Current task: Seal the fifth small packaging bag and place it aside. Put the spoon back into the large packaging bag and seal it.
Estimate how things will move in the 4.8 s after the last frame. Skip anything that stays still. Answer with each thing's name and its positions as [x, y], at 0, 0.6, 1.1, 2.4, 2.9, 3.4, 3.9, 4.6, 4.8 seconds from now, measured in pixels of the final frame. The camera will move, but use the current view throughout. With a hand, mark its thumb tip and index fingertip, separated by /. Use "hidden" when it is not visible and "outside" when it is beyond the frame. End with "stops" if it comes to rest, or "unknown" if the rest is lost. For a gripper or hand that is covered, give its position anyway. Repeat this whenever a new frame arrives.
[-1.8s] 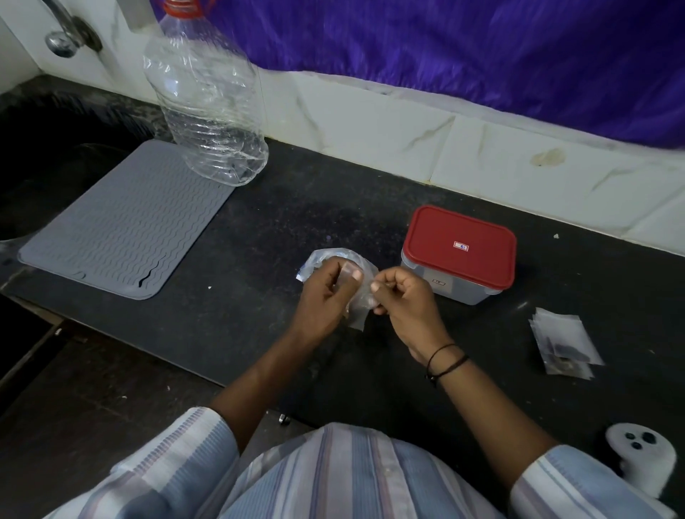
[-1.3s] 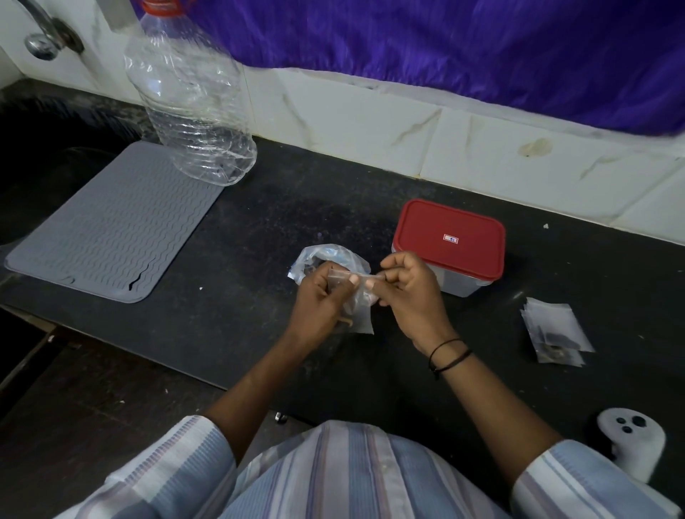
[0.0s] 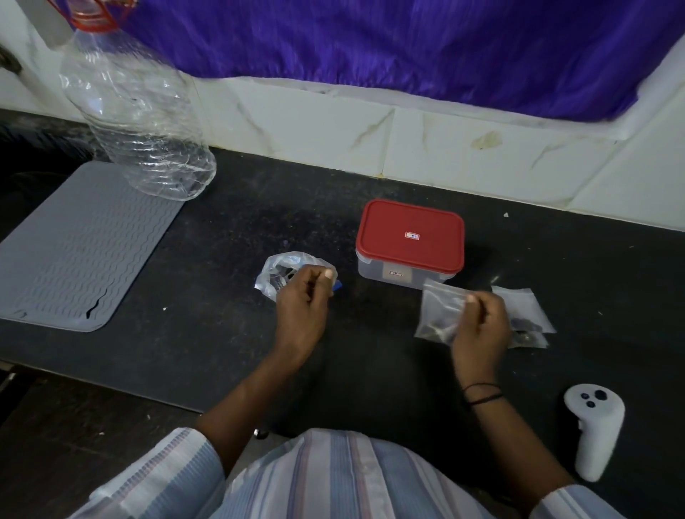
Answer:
small clear zip bag with items: [444, 314] [469, 323] stops
large clear bag with blue zipper: [291, 275] [291, 275] [297, 275] [319, 292] [302, 300] [308, 303] [325, 302] [303, 297] [306, 283]
small wooden spoon: hidden [305, 295] [305, 289] [354, 344] [346, 317] [355, 311] [374, 321] hidden hidden
left hand: [326, 271]/[331, 283] [283, 297]/[287, 287] [304, 313]/[300, 302] [313, 305]/[310, 278] [277, 252]/[275, 279] [295, 257]/[286, 282] [312, 304]/[302, 268] [272, 257]/[271, 270] [278, 248]/[281, 263]
right hand: [472, 295]/[465, 294] [396, 302]/[394, 292] [307, 318]/[294, 300] [335, 309]/[336, 294] [332, 318]/[334, 314] [342, 321]/[348, 294] [360, 291]/[354, 292] [309, 317]/[331, 313] [317, 320]/[322, 315]

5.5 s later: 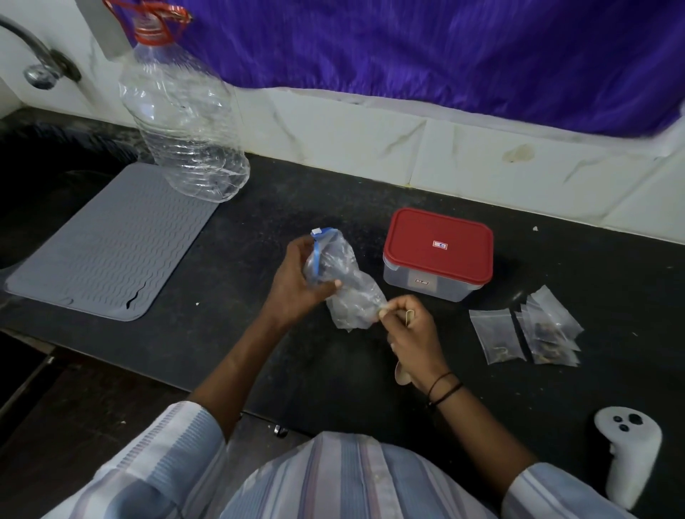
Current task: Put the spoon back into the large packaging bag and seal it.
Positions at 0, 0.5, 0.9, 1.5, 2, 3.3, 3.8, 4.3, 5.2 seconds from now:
large clear bag with blue zipper: [345, 281] [340, 301] [345, 303] [347, 301] [342, 289] [324, 308] [319, 314] [325, 313] [338, 344]
small wooden spoon: [405, 353] [409, 359] [397, 325] [452, 360] [412, 343] [394, 367] [454, 350] [397, 315] [392, 328]
left hand: [340, 284]/[322, 245] [332, 256]/[322, 259] [338, 310]/[314, 263] [305, 277]/[316, 285] [307, 260]/[302, 274] [335, 301]/[337, 296] [343, 340]/[339, 308] [362, 355]/[348, 313] [353, 384]/[363, 355]
right hand: [383, 312]/[385, 312] [388, 314]/[379, 319] [378, 314]/[389, 323] [404, 325]/[400, 315] [323, 348]/[350, 319] [338, 378]/[338, 375] [381, 313]/[393, 302] [392, 315]/[395, 320] [363, 315]/[381, 311]

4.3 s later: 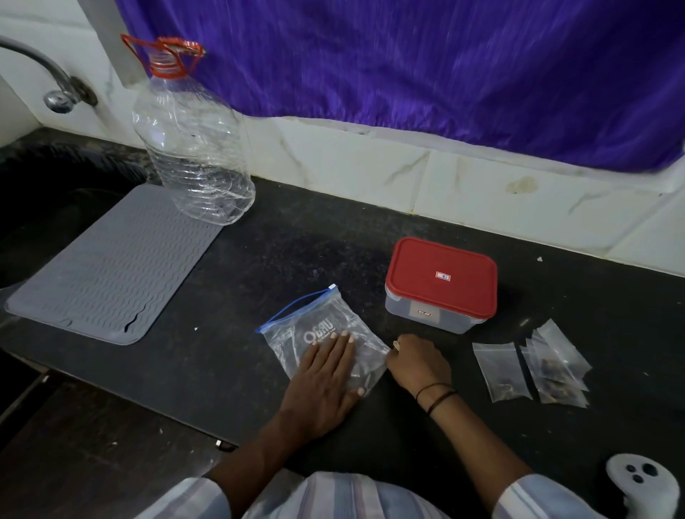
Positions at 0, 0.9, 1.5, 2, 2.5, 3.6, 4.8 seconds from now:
large clear bag with blue zipper: [324, 342] [336, 377] [336, 377] [339, 381] [333, 373] [347, 386] [341, 383]
small wooden spoon: [398, 347] [392, 361] [388, 371] [393, 367] [401, 376] [403, 427] [402, 362]
left hand: [361, 388]/[349, 343] [351, 420]/[362, 389] [349, 418]/[355, 358] [348, 400]/[341, 353] [338, 308]/[331, 311] [287, 330]/[289, 334] [364, 312]/[352, 300]
right hand: [393, 347]/[396, 352] [363, 347]/[382, 342] [367, 327]/[368, 330] [380, 309]/[377, 309] [356, 327]/[364, 333] [311, 448]/[312, 398] [383, 312]/[379, 309]

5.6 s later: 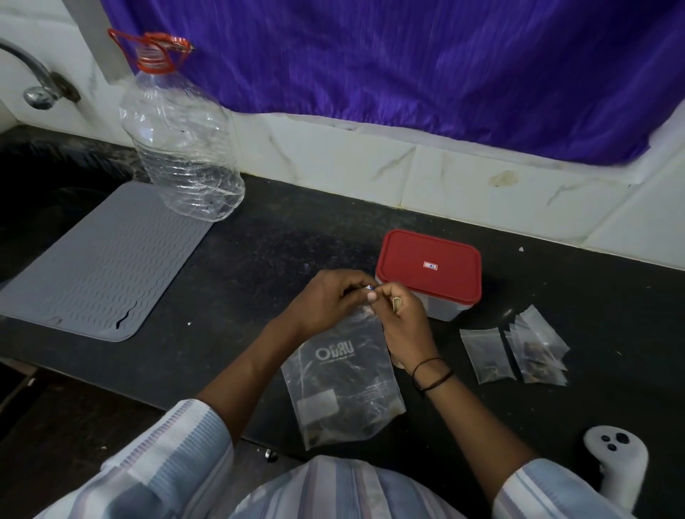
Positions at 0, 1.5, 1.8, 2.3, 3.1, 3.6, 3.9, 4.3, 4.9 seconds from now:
large clear bag with blue zipper: [342, 369] [338, 369] [342, 360] [327, 373] [308, 347] stops
small wooden spoon: [397, 332] [400, 305] [402, 304] [378, 313] [386, 383] [387, 389] [389, 394] [334, 326] [311, 336]
left hand: [375, 292]/[378, 290] [326, 305]/[323, 314] [295, 299]/[288, 308] [287, 309]/[288, 302] [301, 333]/[298, 312] [316, 367]/[306, 335] [317, 369]/[311, 333] [322, 337]/[315, 303] [285, 326]/[295, 304]
right hand: [370, 293]/[368, 301] [387, 288]/[386, 301] [398, 289]/[396, 296] [372, 301]/[376, 307] [310, 360]/[326, 323] [307, 375]/[331, 324] [305, 378]/[332, 327] [328, 318]/[329, 332] [333, 339]/[335, 347]

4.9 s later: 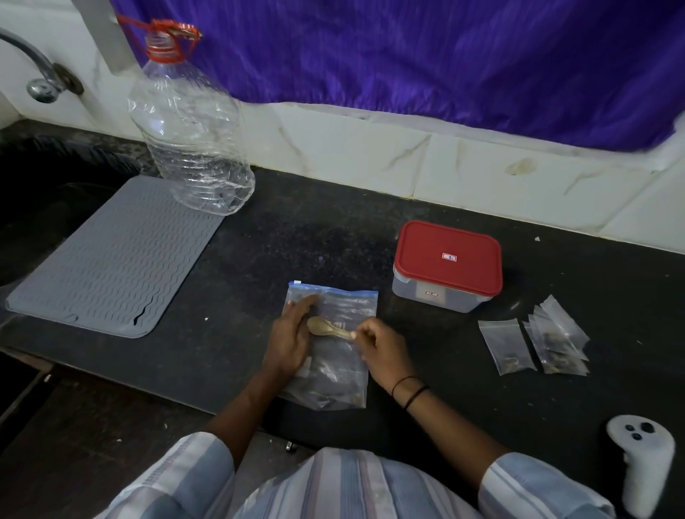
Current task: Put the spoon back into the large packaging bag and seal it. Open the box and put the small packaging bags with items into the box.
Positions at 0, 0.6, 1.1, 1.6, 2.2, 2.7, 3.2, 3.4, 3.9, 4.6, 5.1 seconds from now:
small wooden spoon: [333, 330] [361, 333] stops
red plastic box lid: [449, 258] [449, 258] [449, 257] [448, 258] [470, 242] [557, 267] [542, 262] stops
small clear zip bag with items: [564, 324] [564, 324] [564, 324] [564, 324] [564, 324] [564, 324] [564, 324] [564, 324] [557, 324] [564, 338] [564, 335]
left hand: [304, 320]/[313, 298] [345, 311]/[344, 301] [392, 268]/[400, 263] [394, 275]/[402, 272] [389, 274]/[392, 274] [403, 257]/[397, 258] [402, 261]/[396, 261] [405, 259]/[398, 259] [519, 330]/[523, 325] [522, 361]/[509, 347] [497, 349]/[477, 326]
right hand: [353, 333]/[355, 340] [409, 318]/[413, 309] [408, 279]/[414, 263] [404, 274]/[410, 271] [451, 232]/[451, 241] [632, 257]/[621, 255] [591, 285]/[598, 282] [585, 287]/[582, 292] [554, 336]/[568, 324] [593, 344]/[588, 342] [583, 353]/[583, 324]

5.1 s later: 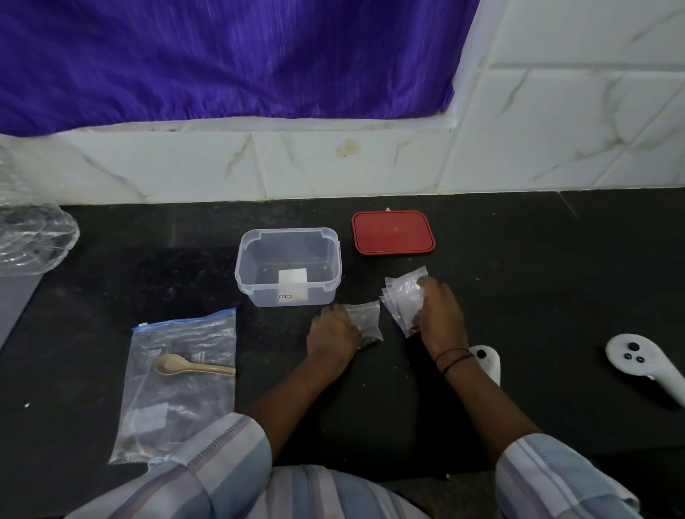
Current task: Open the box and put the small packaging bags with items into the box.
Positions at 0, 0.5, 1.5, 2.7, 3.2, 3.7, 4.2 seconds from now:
small clear zip bag with items: [363, 323] [360, 302] [283, 271] [272, 277] stops
small clear zip bag with items: [410, 294] [402, 284] [301, 269] [306, 278] stops
small clear zip bag with dark items: hidden hidden [401, 293] [401, 293] [401, 293] [407, 303] [411, 309]
left hand: [358, 325]/[340, 309] [349, 300]/[346, 296] [278, 265]/[275, 252] [285, 259]/[290, 252] [388, 274]/[389, 278] [402, 304]/[391, 292] [393, 292]/[391, 300]
right hand: [424, 306]/[419, 280] [410, 280]/[403, 267] [305, 255]/[307, 253] [301, 249]/[301, 249] [409, 270]/[413, 278] [417, 304]/[425, 301] [442, 303]/[439, 300]

